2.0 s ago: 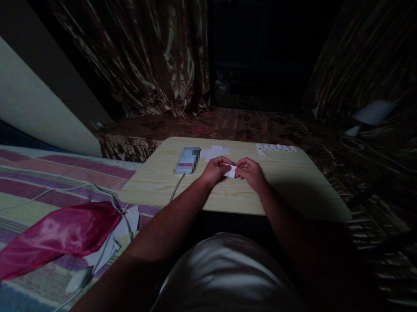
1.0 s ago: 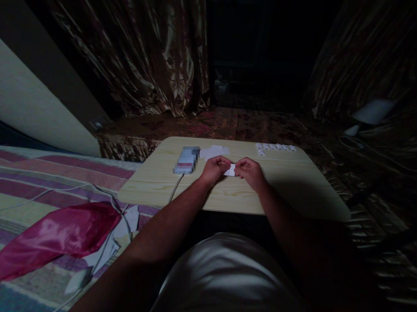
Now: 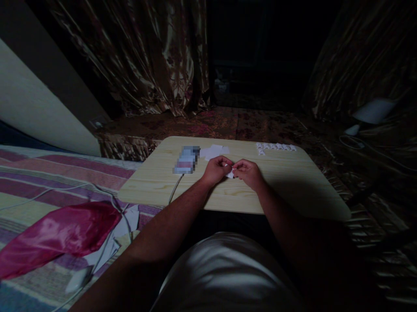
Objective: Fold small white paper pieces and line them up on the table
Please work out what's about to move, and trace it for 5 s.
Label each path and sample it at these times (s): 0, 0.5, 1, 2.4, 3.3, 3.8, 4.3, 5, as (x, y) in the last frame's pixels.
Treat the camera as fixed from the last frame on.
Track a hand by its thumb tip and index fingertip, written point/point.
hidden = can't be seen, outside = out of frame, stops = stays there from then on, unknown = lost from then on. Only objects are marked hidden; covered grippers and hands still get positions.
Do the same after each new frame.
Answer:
small folded white paper: (231, 173) (231, 173) (231, 163) stops
right hand: (233, 171)/(234, 169) (233, 171)/(235, 169) (237, 165)/(238, 165) stops

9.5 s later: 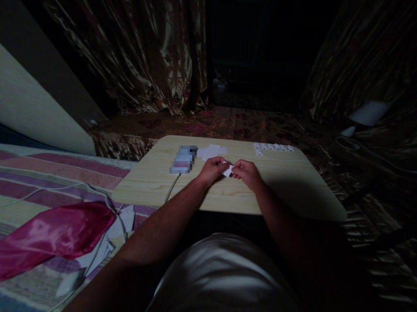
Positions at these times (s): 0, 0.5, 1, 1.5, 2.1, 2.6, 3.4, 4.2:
left hand: (231, 165)/(227, 167) (230, 165)/(227, 166) (231, 166)/(227, 168) (231, 168)/(227, 169) (232, 171)/(229, 172) (231, 173)/(229, 174) stops

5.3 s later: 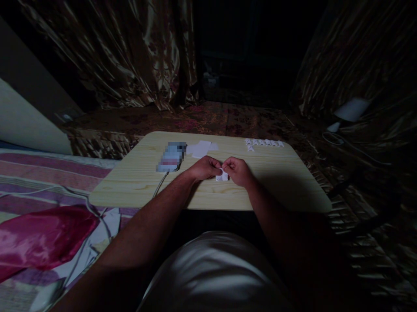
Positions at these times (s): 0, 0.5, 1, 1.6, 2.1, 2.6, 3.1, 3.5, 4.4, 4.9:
small folded white paper: (223, 175) (223, 176) (223, 176) (223, 174) (223, 173) (221, 166) (221, 168) stops
left hand: (222, 174)/(220, 173) (222, 174)/(220, 174) (225, 173)/(221, 174) (224, 173)/(220, 173) (224, 172)/(220, 171) (223, 165)/(218, 165) stops

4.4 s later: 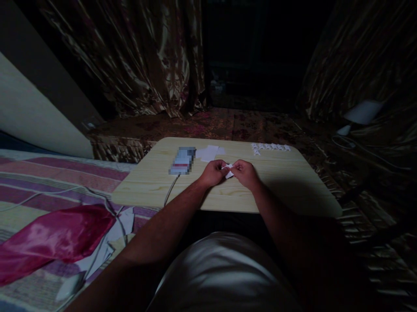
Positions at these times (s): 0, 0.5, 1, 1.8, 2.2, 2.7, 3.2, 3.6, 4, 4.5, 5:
small folded white paper: (229, 171) (229, 173) (228, 174) (231, 168) (230, 168) (230, 169) (225, 163) (227, 167) (226, 167) (225, 168) (226, 175)
left hand: (230, 169)/(227, 171) (230, 170)/(227, 170) (230, 169)/(227, 170) (233, 174)/(229, 165) (233, 175)/(230, 166) (233, 176)/(231, 167) (230, 169)/(225, 161) (232, 172)/(228, 167) (230, 169)/(226, 168) (228, 170)/(228, 161) (229, 170)/(228, 166)

